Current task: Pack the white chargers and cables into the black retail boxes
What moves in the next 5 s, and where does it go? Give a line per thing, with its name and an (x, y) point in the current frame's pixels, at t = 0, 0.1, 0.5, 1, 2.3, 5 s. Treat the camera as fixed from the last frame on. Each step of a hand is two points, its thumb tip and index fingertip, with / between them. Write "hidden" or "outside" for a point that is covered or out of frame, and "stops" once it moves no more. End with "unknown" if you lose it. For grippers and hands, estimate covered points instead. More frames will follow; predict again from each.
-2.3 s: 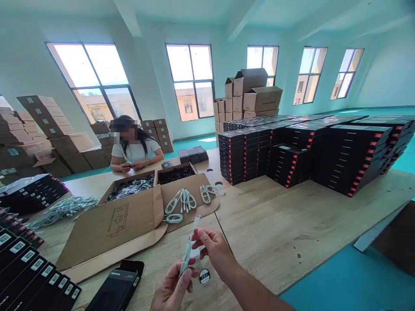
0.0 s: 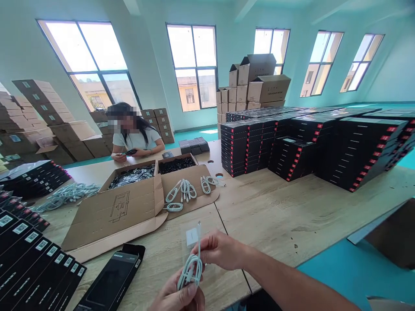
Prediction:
coiled white cable: (191, 271) (187, 268) (183, 278) (180, 260) (189, 253) (185, 283)
white charger in clear tray: (193, 238) (193, 238) (193, 238) (193, 238) (181, 232) (144, 276)
right hand: (193, 261)/(196, 270) (193, 264)/(191, 273) (187, 262)/(193, 279) (187, 254)/(183, 256) (192, 255)/(191, 226) (185, 247)/(182, 239)

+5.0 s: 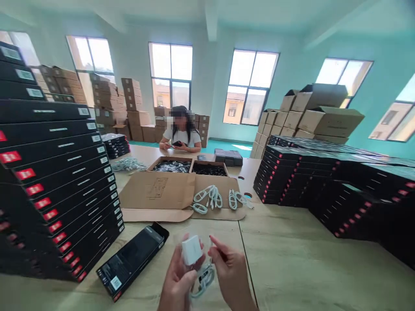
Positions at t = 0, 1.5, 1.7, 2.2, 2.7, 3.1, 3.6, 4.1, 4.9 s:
coiled white cable: (203, 280) (188, 289) (202, 276) (203, 280) (199, 276) (201, 281) (203, 276) (201, 295) (200, 248)
white charger in clear tray: (192, 251) (181, 254) (193, 246) (195, 247) (194, 245) (195, 248) (200, 244) (204, 256) (217, 232)
black retail box: (133, 259) (133, 259) (133, 259) (133, 259) (133, 259) (133, 259) (133, 259) (133, 259) (147, 246)
left hand: (196, 265)/(189, 236) (177, 257)/(178, 248) (194, 265)/(195, 234) (195, 269)/(195, 235) (196, 266)/(199, 231) (197, 270)/(199, 234) (199, 265)/(201, 237) (199, 276)/(207, 249) (162, 240)/(155, 221)
right hand: (211, 246)/(207, 237) (196, 270)/(189, 252) (208, 247)/(199, 234) (212, 252)/(202, 240) (210, 252)/(202, 233) (204, 273)/(200, 243) (211, 282)/(203, 260) (216, 262)/(213, 238) (229, 235)/(231, 229)

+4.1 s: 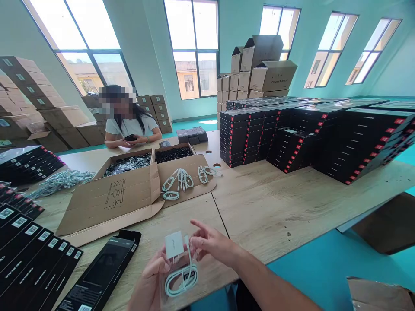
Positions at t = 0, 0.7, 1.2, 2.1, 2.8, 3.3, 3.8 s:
coiled white cable: (181, 280) (172, 240) (146, 223) hidden hidden hidden hidden
white charger in clear tray: (174, 246) (185, 217) (166, 204) (166, 213) (152, 254) hidden hidden
black retail box: (104, 274) (112, 267) (132, 245) (162, 239) (154, 248) (160, 250) (165, 251)
left hand: (174, 266)/(181, 236) (130, 251)/(116, 237) (141, 249)/(132, 217) (167, 245)/(141, 213) (152, 245)/(128, 228) unknown
right hand: (188, 245)/(185, 224) (196, 215)/(201, 207) (174, 206)/(181, 190) (180, 207)/(173, 196) (168, 218)/(157, 220) unknown

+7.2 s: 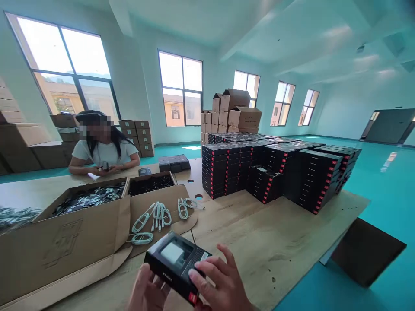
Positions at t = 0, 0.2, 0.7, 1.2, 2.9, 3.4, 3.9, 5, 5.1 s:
black retail box: (178, 264) (149, 307) (137, 310) outside outside stops
white charger in clear tray: (173, 254) (140, 301) hidden hidden hidden outside stops
coiled white cable: hidden hidden hidden (164, 222) (163, 216) (154, 265) (158, 301) outside (142, 308)
left hand: (146, 265)/(151, 259) (138, 283)/(136, 281) outside/(124, 281) outside/(154, 293) unknown
right hand: (197, 290)/(187, 274) outside/(172, 284) outside/(153, 295) outside (165, 214)/(169, 210) (158, 267)/(162, 265) (166, 270)/(168, 282) (152, 281)/(152, 286) (163, 263)/(165, 265)

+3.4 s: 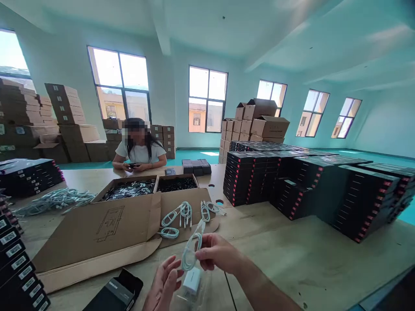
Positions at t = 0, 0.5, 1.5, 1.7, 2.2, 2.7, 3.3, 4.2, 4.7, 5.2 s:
white charger in clear tray: (192, 282) (192, 282) (192, 282) (192, 282) (192, 282) (192, 282) (192, 282) (181, 256) (172, 264) (176, 267)
coiled white cable: (191, 251) (200, 281) (194, 295) (187, 283) (187, 280) (187, 278) (206, 282) (201, 277) (189, 288) (194, 294)
right hand: (192, 255)/(194, 255) (202, 258)/(201, 271) (188, 266)/(188, 270) (198, 252)/(199, 254) (200, 261)/(195, 261) (183, 271)/(185, 278) (204, 239)/(193, 249) (203, 250)/(195, 240) (187, 289)/(184, 251) (189, 281)/(188, 255)

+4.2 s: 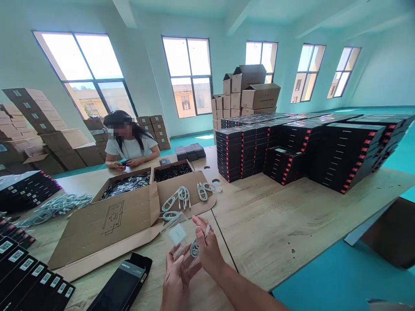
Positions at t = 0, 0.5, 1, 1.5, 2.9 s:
white charger in clear tray: (177, 235) (164, 245) (168, 248) (170, 248) (140, 268)
coiled white cable: (195, 248) (187, 258) (192, 261) (189, 262) (179, 271)
left hand: (185, 252)/(181, 244) (184, 257)/(178, 250) (190, 255)/(184, 253) (183, 260)/(181, 241) (173, 263)/(166, 241)
right hand: (197, 226)/(191, 219) (188, 259)/(182, 230) (188, 252)/(186, 233) (193, 251)/(189, 237) (176, 241)/(179, 234)

